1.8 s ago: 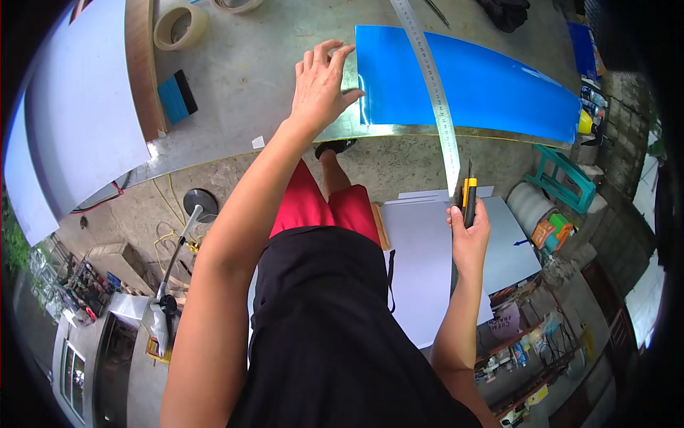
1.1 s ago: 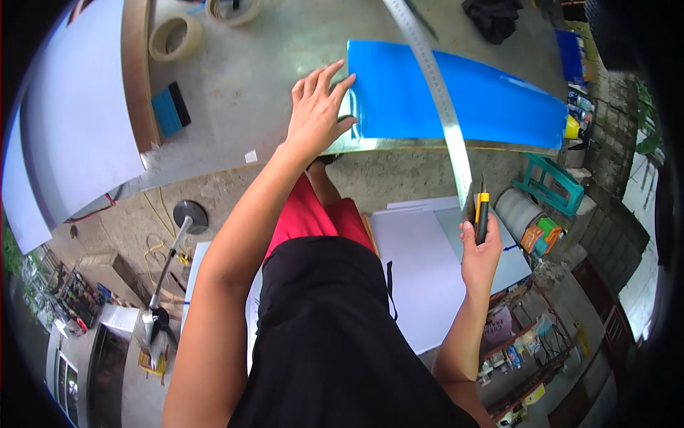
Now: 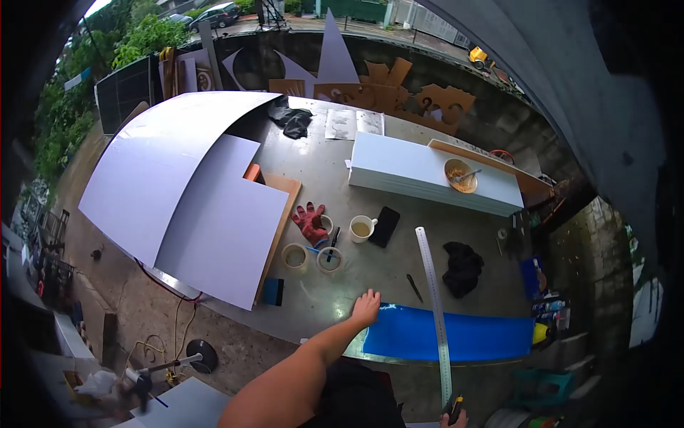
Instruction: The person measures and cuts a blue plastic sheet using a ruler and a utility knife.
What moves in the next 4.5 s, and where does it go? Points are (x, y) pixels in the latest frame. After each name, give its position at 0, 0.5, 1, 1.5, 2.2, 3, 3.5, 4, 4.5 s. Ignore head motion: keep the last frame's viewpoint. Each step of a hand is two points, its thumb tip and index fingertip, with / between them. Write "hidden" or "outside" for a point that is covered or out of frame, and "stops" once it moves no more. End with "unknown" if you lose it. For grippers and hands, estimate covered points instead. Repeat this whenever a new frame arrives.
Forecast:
blue plastic sheet: (454, 336) (445, 338) (412, 335) (407, 346) stops
long steel ruler: (441, 337) (457, 340) (430, 353) (432, 350) (428, 332) (436, 319) (459, 321) (466, 320) (471, 322)
yellow and black utility knife: (455, 410) (482, 393) (481, 387) (488, 377) (472, 328) (466, 319) (523, 318) stops
left hand: (375, 315)/(377, 299) (365, 311)/(364, 302) (314, 300)/(311, 290) (313, 297)/(301, 285) (413, 356)/(396, 350) (436, 330)/(425, 318) (439, 326)/(425, 312) (435, 326)/(415, 315) (433, 325)/(413, 316)
right hand: (444, 415)/(455, 408) (473, 397)/(478, 391) (477, 390)/(480, 383) (484, 381)/(486, 375) (472, 334)/(471, 328) (467, 323)/(465, 316) (518, 325)/(523, 316) stops

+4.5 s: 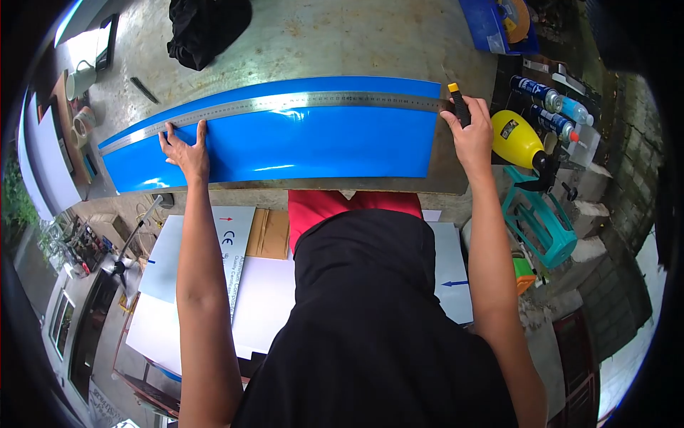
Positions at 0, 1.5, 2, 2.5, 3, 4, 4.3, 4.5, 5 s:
long steel ruler: (262, 104) (268, 95) (255, 98) (206, 109) (213, 105) (205, 105) stops
yellow and black utility knife: (460, 105) (465, 95) (465, 94) (476, 95) (490, 96) (493, 94) stops
left hand: (204, 121)/(166, 124) (203, 121)/(164, 120) (205, 121)/(166, 119) (187, 118)/(149, 123) (182, 121)/(146, 129) (139, 138)/(120, 146) (139, 138)/(121, 147) (140, 138)/(123, 148) (137, 146)/(122, 148)
right hand: (444, 113)/(458, 99) (445, 102)/(459, 92) (447, 101)/(459, 92) (455, 100)/(466, 92) (468, 103)/(479, 92) (477, 108)/(487, 93) stops

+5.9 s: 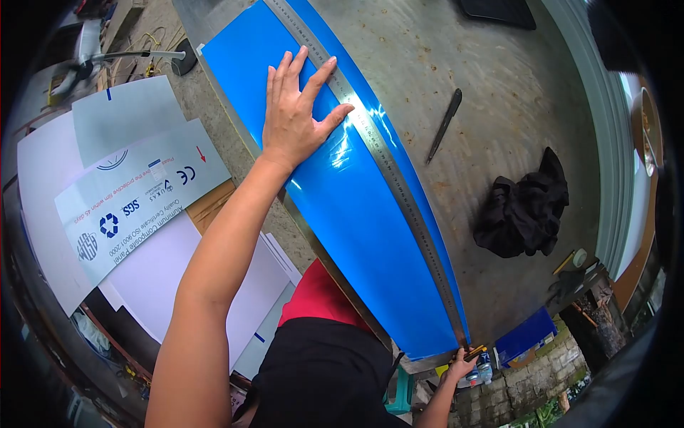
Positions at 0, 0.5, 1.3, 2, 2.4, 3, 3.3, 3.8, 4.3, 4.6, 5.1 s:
long steel ruler: (391, 171) (395, 166) (381, 165) (398, 229) (399, 227) (401, 228) (402, 227) (393, 195) (385, 168) (388, 169) (390, 175)
left hand: (351, 109)/(335, 60) (356, 109)/(337, 61) (349, 103)/(335, 58) (315, 73)/(303, 26) (319, 71)/(301, 26) (324, 76)/(305, 29) (325, 77)/(303, 32) (348, 113)/(323, 48) (362, 127)/(331, 59) (367, 131)/(333, 59) (361, 129)/(333, 59)

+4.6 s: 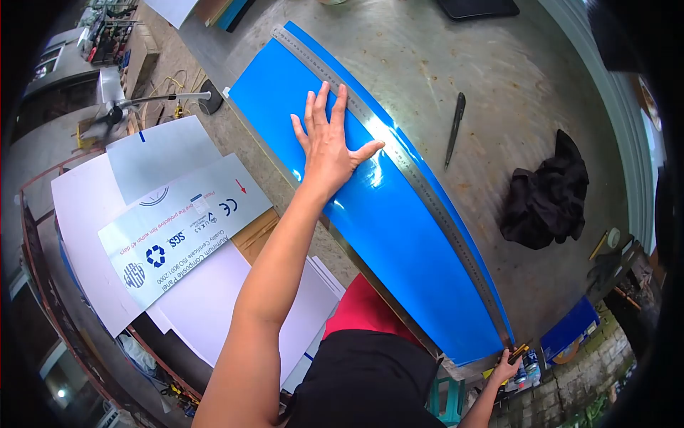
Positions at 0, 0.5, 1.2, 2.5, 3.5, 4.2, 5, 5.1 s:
yellow and black utility knife: (517, 354) (520, 356) (369, 87) (305, 50) (343, 86) (408, 156) (444, 209) (459, 234)
left hand: (385, 148)/(343, 88) (380, 147)/(343, 87) (340, 91)/(291, 46) (334, 93)/(292, 45) (343, 93)/(296, 48) (350, 96)/(300, 59) (429, 202)/(386, 145) (428, 201)/(386, 145)
right hand: (506, 350)/(515, 348) (507, 352)/(518, 351) (376, 117)/(375, 67) (321, 70)/(305, 36) (360, 112)/(347, 74) (428, 196)/(415, 149) (461, 246)/(452, 206) (474, 270)/(468, 233)

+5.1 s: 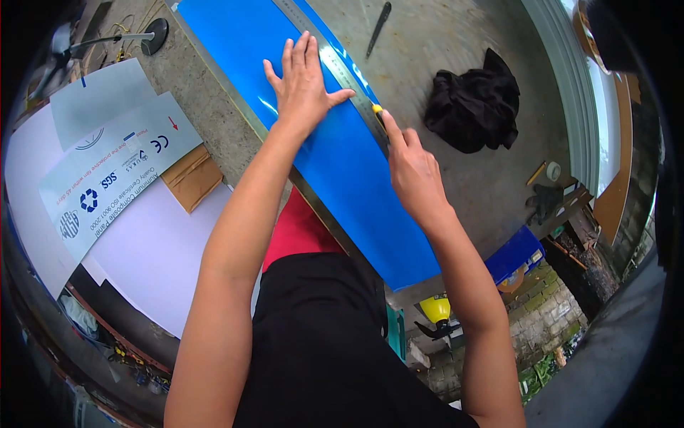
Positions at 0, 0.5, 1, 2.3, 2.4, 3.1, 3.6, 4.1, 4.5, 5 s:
long steel ruler: (355, 93) (355, 93) (355, 93) (355, 93) (355, 93) (355, 93) (355, 93) (355, 93) (348, 127) (343, 126)
yellow and black utility knife: (381, 116) (401, 154) (412, 175) (448, 257) (449, 261) (454, 273) (455, 275) (474, 255) (474, 260) (474, 260)
left hand: (350, 93)/(312, 38) (378, 145)/(351, 97) (398, 174)/(374, 125) (417, 218)/(407, 174) unknown
right hand: (398, 156)/(389, 115) (417, 193)/(411, 157) (427, 211)/(422, 178) (456, 284)/(459, 260) (457, 286)/(459, 264) (461, 298)/(464, 276) (461, 298)/(466, 279) (465, 266)/(487, 259) (438, 276)/(451, 275) (439, 276)/(448, 276)

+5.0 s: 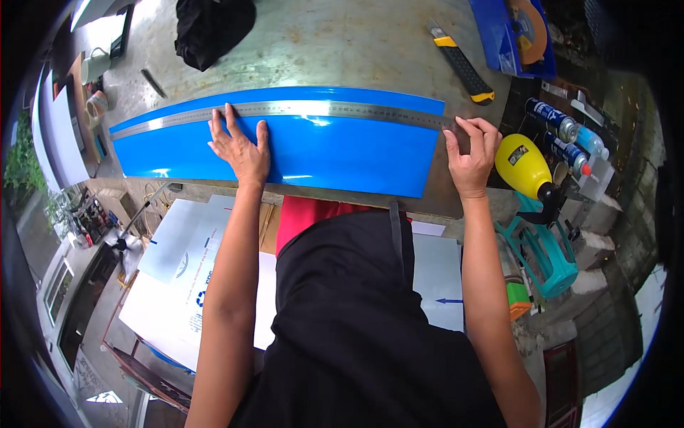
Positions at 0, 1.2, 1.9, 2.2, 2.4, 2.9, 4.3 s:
long steel ruler: (267, 108) (231, 108) (184, 114) stops
left hand: (266, 122)/(228, 104) (244, 123)/(207, 111) (141, 131)/(128, 128) (141, 130)/(128, 128) (142, 131)/(129, 129) (141, 132)/(127, 131) (140, 133)/(129, 125)
right hand: (447, 131)/(458, 120) (463, 120)/(472, 119) (489, 125)/(497, 124) stops

